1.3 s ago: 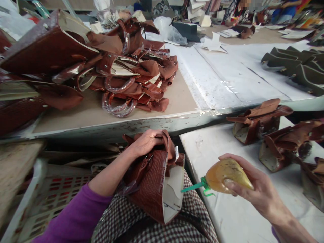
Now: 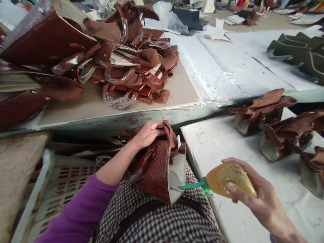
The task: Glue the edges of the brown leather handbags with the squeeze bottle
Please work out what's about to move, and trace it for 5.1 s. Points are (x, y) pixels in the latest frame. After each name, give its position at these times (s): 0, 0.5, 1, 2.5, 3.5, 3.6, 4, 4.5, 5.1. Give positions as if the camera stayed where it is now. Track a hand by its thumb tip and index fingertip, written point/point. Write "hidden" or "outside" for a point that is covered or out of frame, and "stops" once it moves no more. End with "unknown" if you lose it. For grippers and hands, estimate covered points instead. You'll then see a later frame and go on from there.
yellow squeeze bottle with green nozzle: (227, 180) (236, 194) hidden (202, 169) (202, 173) (203, 176) (205, 190) (209, 196) (208, 186)
brown leather handbag: (157, 164) (157, 171) (123, 180) (114, 202) (115, 204) (116, 204) (116, 205) (117, 203) (120, 199)
left hand: (167, 132)/(169, 135) (164, 140)/(170, 145) (148, 187)/(161, 185) (142, 208)/(140, 211) unknown
right hand: (225, 179)/(226, 163) (235, 190)/(232, 175) unknown

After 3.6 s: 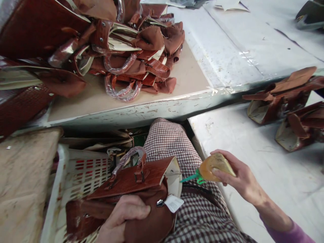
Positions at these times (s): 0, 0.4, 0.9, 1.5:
yellow squeeze bottle with green nozzle: (216, 168) (219, 182) (224, 189) (221, 178)
brown leather handbag: (130, 199) (130, 200) (131, 198) (133, 193)
right hand: (212, 169)/(212, 156) (216, 181)/(212, 165) (222, 186)/(218, 171) (217, 177)/(216, 164)

